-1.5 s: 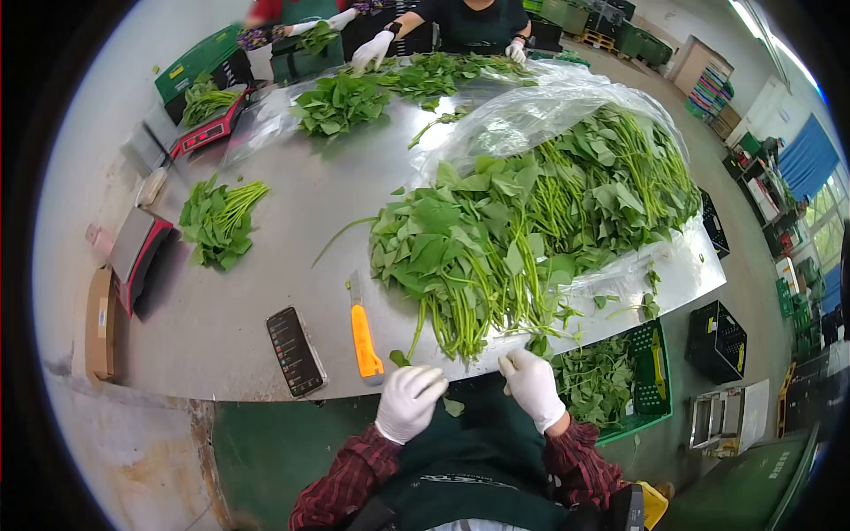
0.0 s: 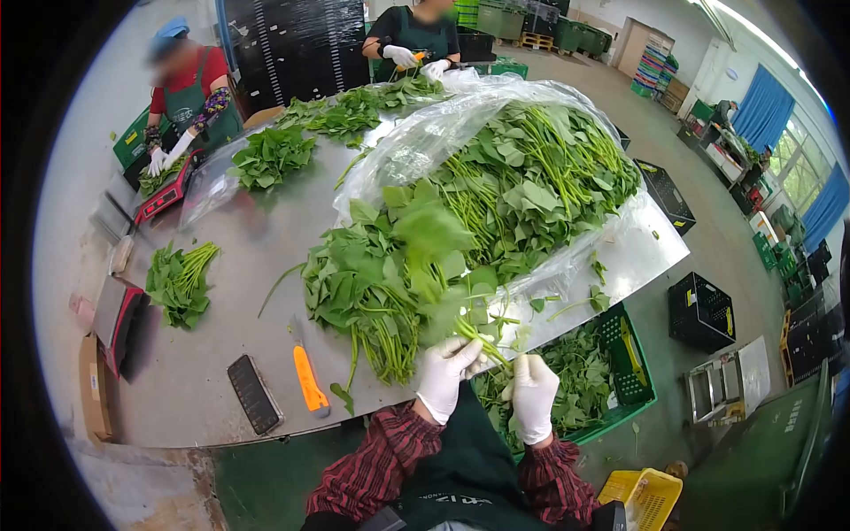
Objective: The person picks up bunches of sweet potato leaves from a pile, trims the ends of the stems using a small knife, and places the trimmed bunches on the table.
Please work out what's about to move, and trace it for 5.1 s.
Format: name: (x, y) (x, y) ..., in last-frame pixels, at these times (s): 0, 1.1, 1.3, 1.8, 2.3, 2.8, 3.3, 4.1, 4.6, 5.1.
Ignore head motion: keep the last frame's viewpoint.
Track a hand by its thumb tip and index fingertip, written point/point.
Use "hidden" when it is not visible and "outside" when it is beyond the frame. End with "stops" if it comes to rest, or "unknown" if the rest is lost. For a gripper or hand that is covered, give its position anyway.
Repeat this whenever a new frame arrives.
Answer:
bunch of sweet potato leaves: (441, 276) (379, 294) (384, 298) (355, 300) (360, 302) (309, 311) (307, 305) (332, 313) (342, 305) (331, 319)
left hand: (477, 341)/(485, 340) (430, 349)/(439, 346) (446, 355)/(449, 356) (416, 351)/(430, 346) (433, 363)/(438, 344) (361, 337)/(368, 311) (363, 344)/(378, 321) (401, 353)/(412, 339) (416, 359)/(429, 354) (404, 353)/(408, 350)
right hand: (508, 360)/(504, 374) (537, 349)/(546, 367) (474, 379)/(482, 373) (491, 356)/(493, 366) (448, 401)/(453, 401) (521, 382)/(523, 379) (418, 370)/(418, 366) (420, 370)/(420, 367) (432, 361)/(437, 367) (421, 388)/(425, 387)

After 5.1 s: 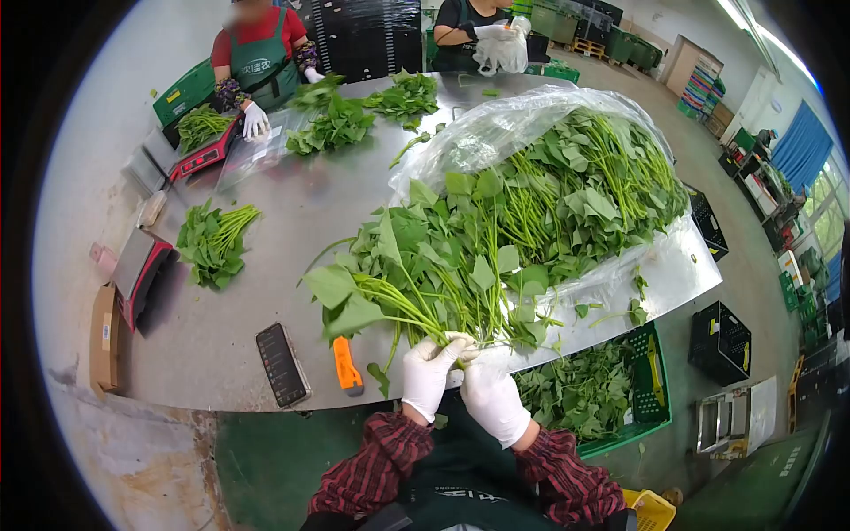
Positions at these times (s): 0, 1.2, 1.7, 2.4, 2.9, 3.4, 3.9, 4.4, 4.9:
bunch of sweet potato leaves: (385, 297) (428, 259) (444, 277) (379, 285) (415, 287) (379, 275) (435, 246) (439, 259) (458, 263)
left hand: (458, 341)/(461, 338) (458, 318)/(463, 313) (464, 341)/(475, 335) (435, 330)/(441, 320) (466, 355)/(468, 344) (416, 331)/(423, 321) (463, 299)/(468, 297) (471, 321)/(472, 321) (483, 341)/(489, 337)
right hand: (467, 378)/(472, 378) (493, 365)/(499, 366) (476, 385)/(476, 395) (629, 360)/(640, 357) (475, 374)/(482, 383) (526, 285)/(529, 287) (504, 356)/(506, 358) (499, 377)/(501, 376) (507, 351)/(508, 358)

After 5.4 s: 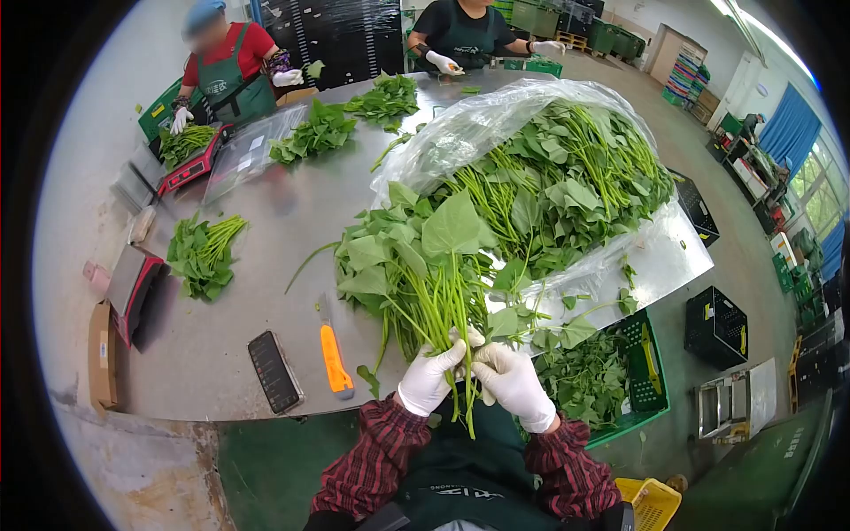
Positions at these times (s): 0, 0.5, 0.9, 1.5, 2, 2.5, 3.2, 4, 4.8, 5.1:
bunch of sweet potato leaves: (432, 276) (386, 273) (309, 277) (343, 278) (355, 267) (407, 272) (409, 272) (417, 273) (411, 275) (322, 282)
left hand: (461, 343)/(472, 336) (440, 327)/(453, 325) (359, 315)/(372, 306) (398, 325)/(407, 320) (422, 319)/(431, 315) (464, 342)/(460, 342) (460, 346)/(456, 350) (456, 352)/(462, 338) (467, 356)/(465, 351) (383, 325)/(386, 317)
right hand: (471, 367)/(474, 372) (472, 368)/(475, 373) (546, 335)/(553, 328) (540, 239)/(538, 255) (509, 329)/(500, 333) (470, 366)/(469, 357) (471, 369)/(469, 368) (463, 378)/(467, 379) (484, 368)/(488, 368) (586, 349)/(595, 369)

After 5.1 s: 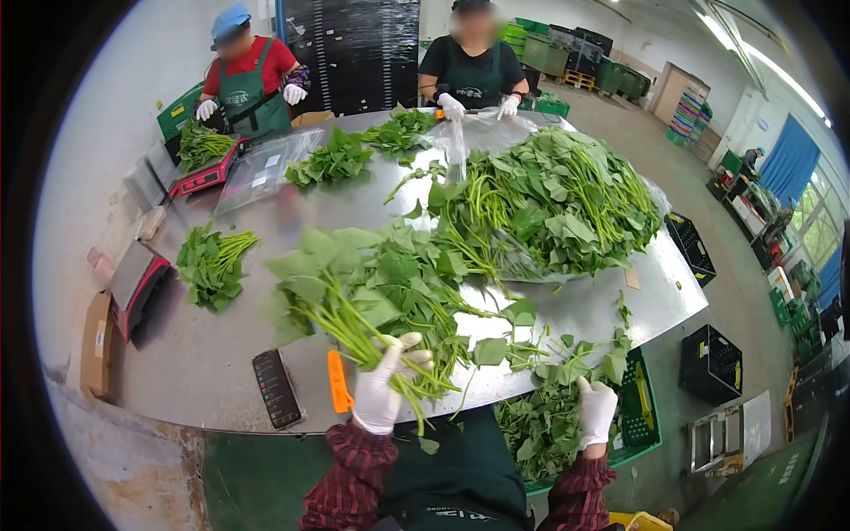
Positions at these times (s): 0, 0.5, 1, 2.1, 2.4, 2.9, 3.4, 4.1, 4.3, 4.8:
bunch of sweet potato leaves: (339, 303) (330, 305) (344, 301) (463, 314) (424, 306) (449, 314) (453, 321) (434, 321) (436, 319) (328, 299)
left hand: (393, 348)/(396, 341) (376, 359)/(386, 362) (381, 353)/(389, 355) (510, 386)/(502, 379) (479, 371)/(473, 363) (486, 389)/(493, 373) (483, 388)/(491, 381) (489, 394)/(484, 381) (487, 393)/(483, 384) (379, 352)/(388, 341)
right hand: (581, 381)/(589, 400) (492, 297)/(493, 280) (531, 275)/(542, 283) (519, 404)/(522, 405) (597, 385)/(599, 385) (489, 399)/(490, 399) (488, 402)/(489, 407) (505, 404)/(506, 391) (487, 404)/(487, 397) (466, 373)/(473, 377)

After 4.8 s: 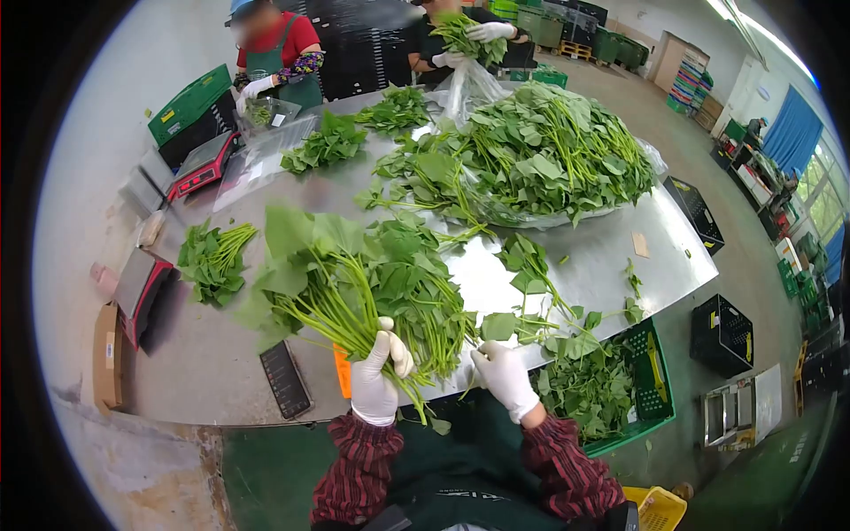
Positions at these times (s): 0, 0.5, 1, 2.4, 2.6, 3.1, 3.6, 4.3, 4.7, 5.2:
bunch of sweet potato leaves: (325, 285) (309, 293) (308, 292) (428, 276) (432, 271) (412, 267) (375, 263) (401, 267) (381, 281) (266, 302)
left hand: (380, 336)/(389, 324) (364, 338)/(373, 327) (359, 333)/(368, 326) (491, 350)/(489, 336) (490, 349)/(485, 334) (458, 332)/(454, 313) (427, 310)/(418, 299) (450, 330)/(452, 313) (439, 337)/(442, 321) (350, 331)/(348, 322)
right hand: (474, 352)/(482, 355) (568, 278)/(572, 271) (499, 283)/(497, 289) (494, 329)/(507, 346) (486, 334)/(496, 353) (569, 330)/(564, 340) (594, 324)/(584, 325) (471, 370)/(472, 367) (467, 355)/(475, 362) (498, 324)/(502, 326)

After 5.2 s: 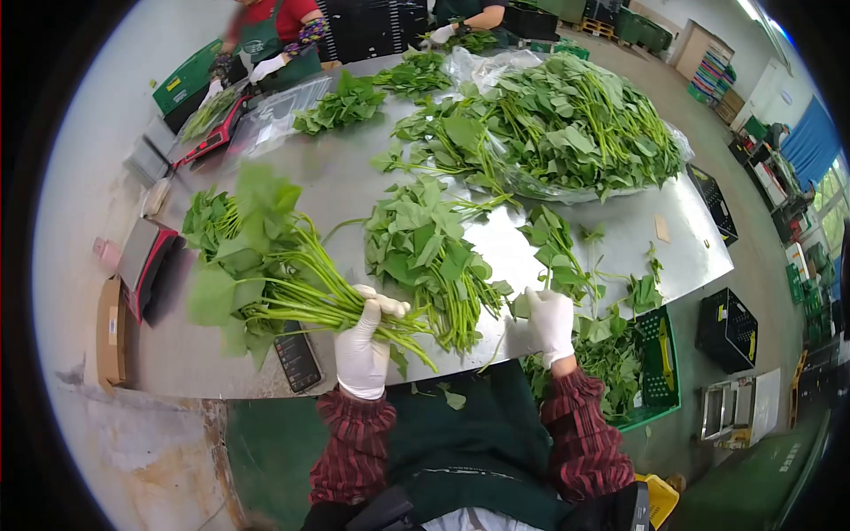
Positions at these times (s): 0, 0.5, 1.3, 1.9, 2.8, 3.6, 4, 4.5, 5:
bunch of sweet potato leaves: (279, 272) (300, 275) (407, 258) (409, 262) (417, 269) (430, 268) stops
left hand: (373, 304)/(371, 294) (364, 305)/(369, 292) (485, 311)/(478, 302) (495, 313)/(482, 305) (488, 318)/(485, 308) (501, 325)/(498, 317) (502, 327)/(502, 311) (484, 317)/(478, 307) (490, 319)/(500, 318)
right hand: (523, 299)/(526, 302) (524, 274)/(521, 286) (536, 316)/(527, 326) (597, 307)/(587, 304) (589, 313)/(598, 297) (512, 356)/(518, 353) (505, 351)/(509, 349) (558, 319)/(551, 349) (537, 328)/(537, 340)

